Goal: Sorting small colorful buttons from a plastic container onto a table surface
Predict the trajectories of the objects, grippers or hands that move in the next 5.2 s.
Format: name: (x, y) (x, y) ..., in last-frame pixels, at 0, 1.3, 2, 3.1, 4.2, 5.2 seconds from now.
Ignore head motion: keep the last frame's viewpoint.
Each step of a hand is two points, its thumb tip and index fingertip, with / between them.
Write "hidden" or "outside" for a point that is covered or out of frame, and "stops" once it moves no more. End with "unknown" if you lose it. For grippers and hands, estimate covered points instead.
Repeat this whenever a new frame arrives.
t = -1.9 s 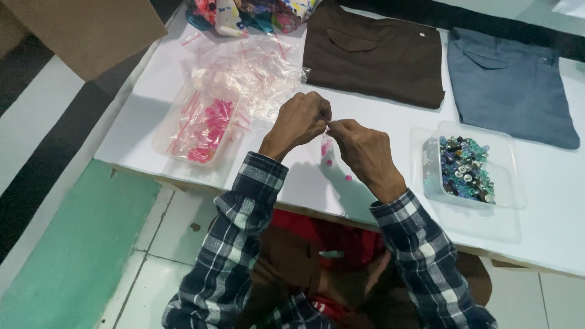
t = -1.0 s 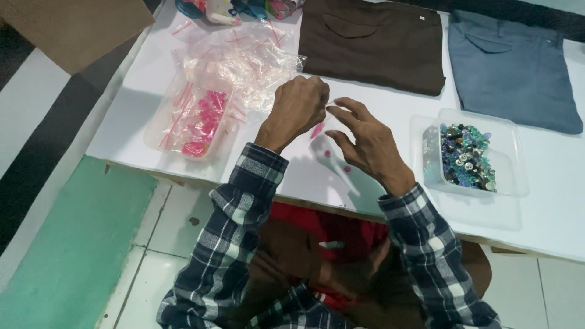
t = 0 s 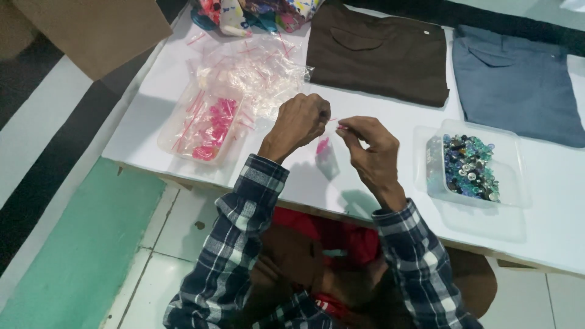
small zip bag of pink buttons: (324, 140) (344, 141) (333, 147) (212, 111) (209, 109) (210, 117)
left hand: (321, 120)/(321, 123) (338, 135)/(356, 112) (345, 137)/(349, 132) (193, 96)/(188, 86) (194, 118)/(198, 101) (196, 107)/(200, 99)
right hand: (339, 131)/(341, 122) (359, 130)/(364, 114) (349, 134)/(354, 124) (215, 97)/(218, 81) (207, 121)/(213, 104) (213, 127)/(220, 101)

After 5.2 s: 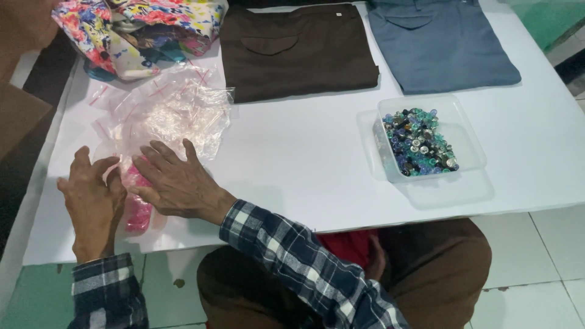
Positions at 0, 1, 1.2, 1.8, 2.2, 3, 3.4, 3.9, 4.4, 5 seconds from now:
small zip bag of pink buttons: (133, 177) (140, 164) stops
bunch of teal buttons: hidden hidden hidden hidden hidden hidden (434, 107) (430, 114) (435, 119) (441, 125)
left hand: (114, 172)/(117, 161) (396, 123)/(412, 117) (394, 127)/(400, 126) (386, 131)/(398, 124) (398, 123)/(411, 112) (411, 113)/(411, 118) (423, 106)/(430, 102) (432, 118)/(430, 105) (415, 130)/(423, 127) (433, 130)/(443, 116)
right hand: (134, 191)/(136, 158) (413, 122)/(408, 111) (416, 128)/(409, 119) (418, 114)/(412, 105) (428, 122)/(419, 114) (435, 126)/(434, 122) (440, 114)/(436, 100) (436, 121)/(436, 106) (441, 138)/(438, 140) (445, 118)/(440, 132)

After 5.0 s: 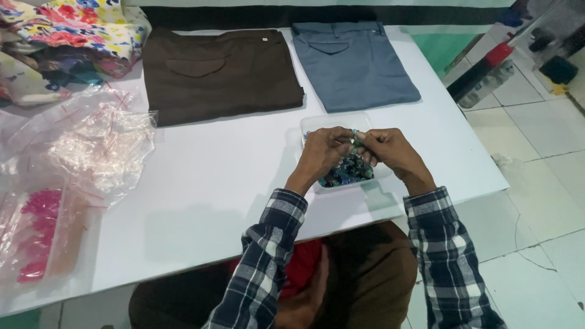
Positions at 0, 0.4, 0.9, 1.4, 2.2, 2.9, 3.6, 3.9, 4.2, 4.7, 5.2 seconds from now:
bunch of teal buttons: (356, 142) (357, 140) (357, 140) (356, 139) (237, 150) (239, 145) (240, 145) (241, 145) (240, 144) (241, 144) (243, 152)
left hand: (349, 146)/(356, 133) (353, 145)/(357, 135) (355, 146)/(355, 135) (354, 146)/(355, 133) (232, 153)/(234, 148) (232, 155)/(229, 132) (229, 152)/(232, 136) (231, 151)/(233, 135) (233, 150)/(235, 134) (236, 155)/(234, 134) (234, 156)/(236, 134)
right hand: (358, 136)/(356, 148) (357, 132)/(355, 148) (360, 140)/(354, 142) (361, 140)/(356, 143) (240, 149)/(235, 143) (244, 149)/(238, 131) (244, 152)/(235, 136) (244, 153)/(235, 137) (243, 152)/(233, 137) (248, 150)/(234, 135) (252, 153)/(239, 140)

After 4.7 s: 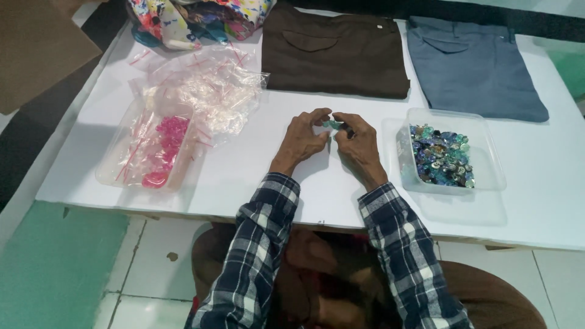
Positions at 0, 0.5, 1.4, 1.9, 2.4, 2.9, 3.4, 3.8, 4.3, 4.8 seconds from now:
left hand: (327, 134)/(330, 113) (325, 134)/(333, 113) (328, 138)/(333, 119) (337, 133)/(338, 113) (433, 154)/(444, 150) (427, 152)/(427, 149) (430, 147)/(440, 142) (428, 145)/(443, 137) (430, 148)/(440, 137) (431, 140)/(440, 129)
right hand: (341, 131)/(333, 114) (344, 136)/(335, 120) (341, 135)/(333, 126) (346, 133)/(340, 118) (468, 156)/(456, 153) (467, 153)/(459, 151) (457, 157)/(451, 154) (461, 144)/(453, 141) (459, 156)/(454, 150) (451, 149)/(447, 147)

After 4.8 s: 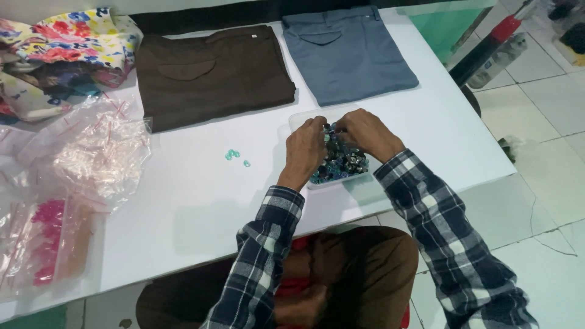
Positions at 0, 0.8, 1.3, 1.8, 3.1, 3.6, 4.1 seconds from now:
few blue-green buttons: hidden (337, 131) (317, 127) (340, 127) (334, 127) (342, 132) (341, 132)
left hand: (320, 136)/(325, 123) (334, 134)/(337, 123) (317, 136)/(314, 118) (340, 147)/(338, 128) (336, 134)/(339, 120) (335, 132)/(340, 129) (335, 133)/(341, 126)
right hand: (342, 136)/(339, 135) (342, 128)/(335, 127) (329, 123)/(324, 114) (351, 124)/(344, 117) (337, 127)/(332, 122) (345, 129)/(337, 124) (344, 132)/(338, 124)

